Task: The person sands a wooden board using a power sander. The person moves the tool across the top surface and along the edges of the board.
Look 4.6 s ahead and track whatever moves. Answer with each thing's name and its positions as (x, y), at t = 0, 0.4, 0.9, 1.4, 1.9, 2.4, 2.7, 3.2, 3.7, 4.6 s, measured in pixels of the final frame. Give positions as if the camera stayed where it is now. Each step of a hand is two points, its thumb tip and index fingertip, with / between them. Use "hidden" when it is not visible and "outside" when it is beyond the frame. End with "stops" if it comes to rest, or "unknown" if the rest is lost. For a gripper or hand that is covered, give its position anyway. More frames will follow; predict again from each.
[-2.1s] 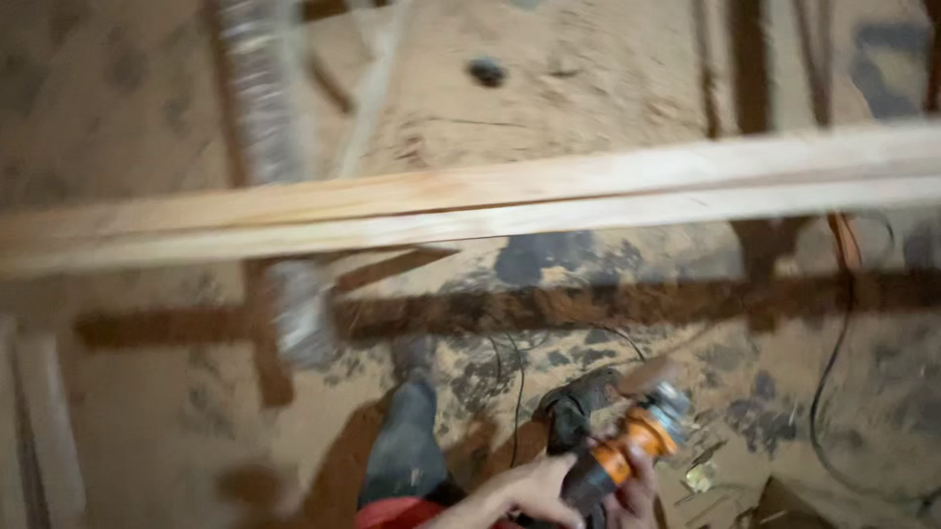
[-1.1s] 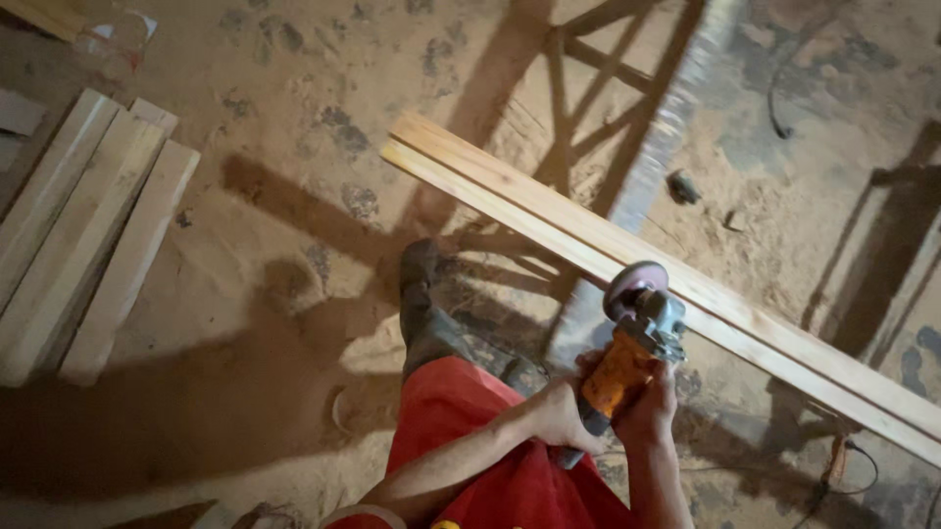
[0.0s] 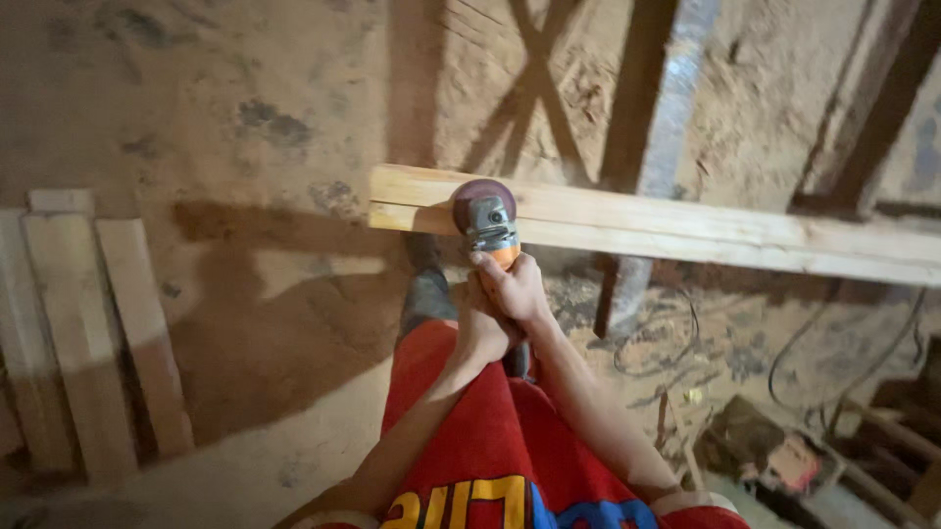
orange angle grinder sander: (494, 250) (573, 252) (589, 257) (437, 253) (370, 249) (510, 280) (589, 284) (660, 274) (587, 254) (443, 251)
left hand: (527, 313)/(493, 278) (591, 316)/(559, 270) (588, 333)/(568, 289) (465, 317)/(441, 279) (425, 299)/(392, 266) (533, 348)/(502, 302) (599, 352)/(567, 300) (637, 346)/(616, 310) (586, 326)/(563, 274) (478, 314)/(439, 270)
right hand: (477, 256)/(489, 281) (563, 253)/(556, 259) (579, 255)/(572, 269) (418, 256)/(424, 258) (352, 266)/(370, 256) (495, 283)/(496, 291) (573, 283)/(571, 295) (669, 265)/(652, 264) (587, 244)/(576, 247) (427, 248)/(429, 266)

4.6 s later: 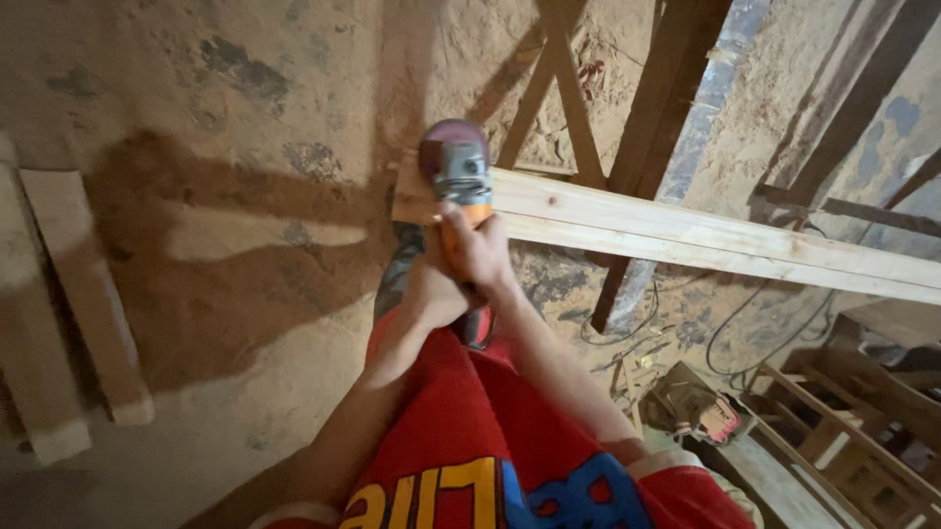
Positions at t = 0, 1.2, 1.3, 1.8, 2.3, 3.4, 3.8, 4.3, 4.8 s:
orange angle grinder sander: (463, 210) (636, 249) (631, 246) (474, 217) (450, 219) (804, 302) (813, 285) (750, 256) (746, 251)
left hand: (491, 282)/(454, 229) (607, 320)/(600, 263) (591, 312)/(593, 272) (478, 281)/(458, 237) (464, 258)/(471, 243) (790, 356)/(781, 317) (787, 337)/(771, 306) (743, 311)/(737, 262) (749, 307)/(746, 271)
right hand: (447, 204)/(445, 224) (646, 244)/(630, 241) (636, 237)/(612, 241) (457, 212)/(455, 224) (437, 234)/(449, 226) (809, 298)/(792, 300) (826, 280)/(802, 281) (755, 255)/(732, 256) (752, 258)/(736, 252)

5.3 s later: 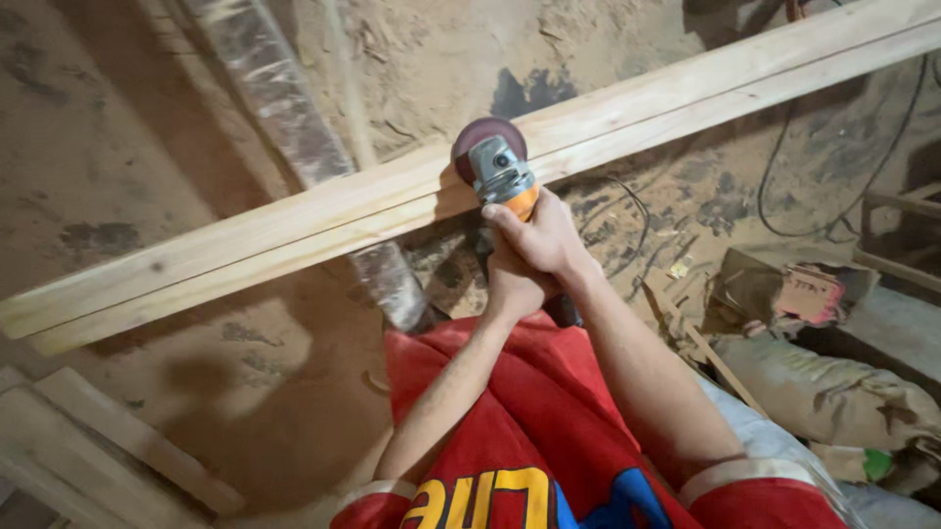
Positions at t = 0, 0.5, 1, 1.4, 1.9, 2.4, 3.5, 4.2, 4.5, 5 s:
orange angle grinder sander: (512, 198) (593, 176) (493, 183) (376, 223) (342, 268) (490, 248) (629, 167) (439, 221) (515, 213) (601, 190)
left hand: (570, 260)/(527, 211) (625, 255)/(587, 202) (516, 270)/(490, 222) (416, 284)/(382, 244) (396, 295)/(397, 274) (547, 300)/(521, 265) (631, 249)/(612, 203) (517, 280)/(495, 243) (562, 278)/(546, 238) (645, 252)/(631, 214)
right hand: (491, 211)/(501, 195) (576, 175)/(578, 182) (472, 182)/(477, 190) (348, 235)/(364, 240) (314, 299)/(355, 260) (470, 262)/(487, 240) (623, 159)/(616, 170) (433, 245)/(469, 219) (503, 223)/(527, 196) (596, 197)/(611, 177)

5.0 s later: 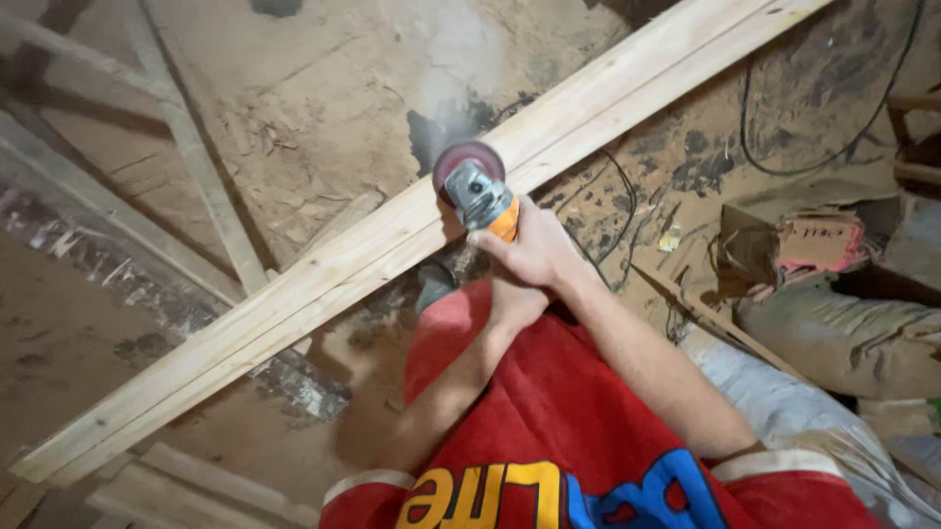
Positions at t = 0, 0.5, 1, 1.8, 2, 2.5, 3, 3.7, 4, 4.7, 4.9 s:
orange angle grinder sander: (493, 217) (629, 121) (524, 191) (328, 300) (402, 272) (616, 174) (714, 122) (484, 211) (447, 217) (729, 78) (797, 42)
left hand: (563, 263)/(539, 226) (667, 204)/(639, 141) (562, 267)/(528, 208) (431, 327)/(402, 293) (484, 317)/(454, 276) (654, 250)/(624, 198) (744, 208)/(718, 149) (536, 281)/(509, 225) (531, 285)/(497, 238) (773, 157)/(735, 105) (833, 127)/(809, 69)
right hand: (474, 237)/(502, 199) (613, 121)/(615, 115) (500, 198)/(508, 183) (316, 335)/(357, 286) (379, 304)/(414, 258) (597, 184)/(604, 172) (700, 126)/(700, 122) (460, 229)/(472, 201) (431, 247)/(465, 209) (721, 81)/(719, 69) (783, 41)/(774, 37)

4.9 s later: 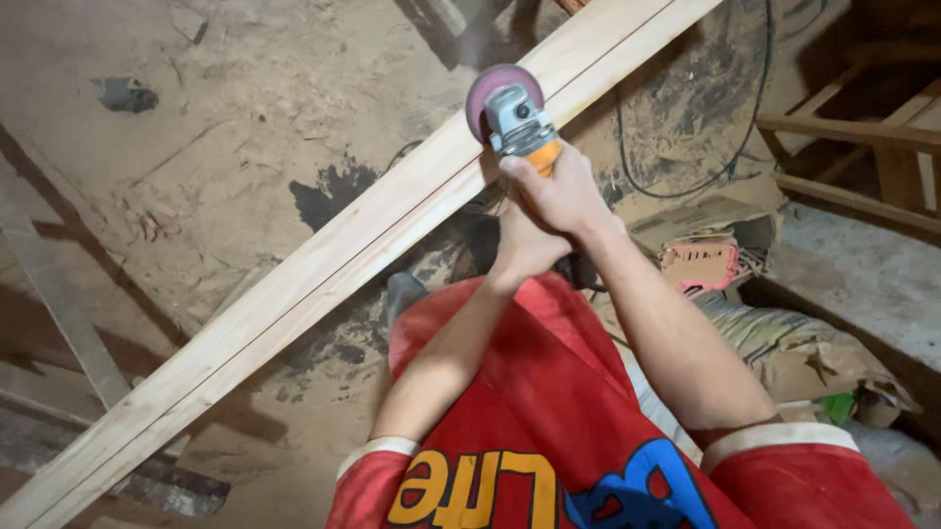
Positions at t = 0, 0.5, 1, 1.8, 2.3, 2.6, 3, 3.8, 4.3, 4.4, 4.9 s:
orange angle grinder sander: (534, 151) (596, 119) (415, 229) (445, 221) (629, 99) (681, 49) (556, 134) (505, 124) (648, 24) (672, 1) outside
left hand: (585, 223)/(560, 168) (613, 218)/(576, 148) (471, 302)/(433, 239) (508, 289)/(492, 243) (656, 190)/(641, 128) (686, 150)/(649, 76) (605, 200)/(562, 149) (574, 182)/(541, 139) (695, 104)/(656, 53) (714, 80)/(672, 30) (687, 75)/(639, 8)
right hand: (507, 160)/(513, 148) (581, 117)/(577, 122) (388, 244)/(399, 227) (415, 244)/(438, 224) (612, 103)/(618, 93) (667, 44)/(658, 53) (539, 141)/(543, 122) (483, 137)/(502, 110) (635, 24)/(632, 24) outside/(659, 0) outside

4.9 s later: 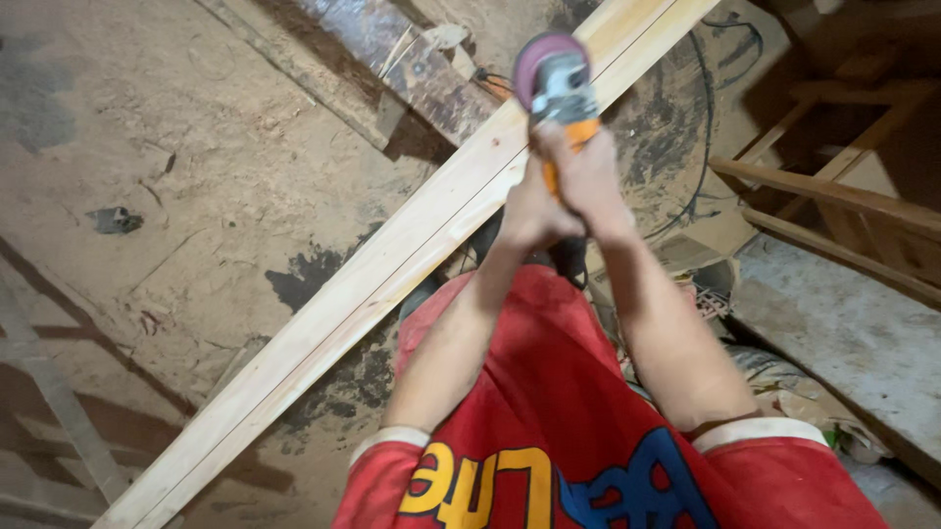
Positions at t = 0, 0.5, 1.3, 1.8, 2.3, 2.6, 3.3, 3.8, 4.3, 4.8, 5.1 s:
orange angle grinder sander: (566, 129) (386, 290) (548, 220) (683, 197) (649, 286) (558, 293) (398, 239) (559, 170) (639, 68) (600, 49) (496, 130)
pair of long pale wooden boards: (382, 276) (382, 276) (382, 276) (385, 261) (355, 254) (300, 255) (337, 277) stops
left hand: (585, 221)/(543, 145) (454, 336)/(438, 304) (598, 282)/(585, 240) (471, 244)/(440, 219) (343, 272)/(313, 260) (252, 286)/(234, 277) (528, 292)/(509, 271) (645, 240)/(620, 212) (699, 164)/(668, 133) (652, 155)/(614, 123) (580, 200)/(540, 171)
right hand: (545, 128)/(547, 129) (360, 325)/(396, 280) (528, 239)/(542, 217) (688, 194)/(674, 179) (619, 305)/(632, 271) (525, 314)/(542, 285) (405, 279)/(422, 232) (552, 195)/(573, 156) (630, 95)/(645, 64) (576, 82)/(595, 49) (488, 163)/(506, 123)

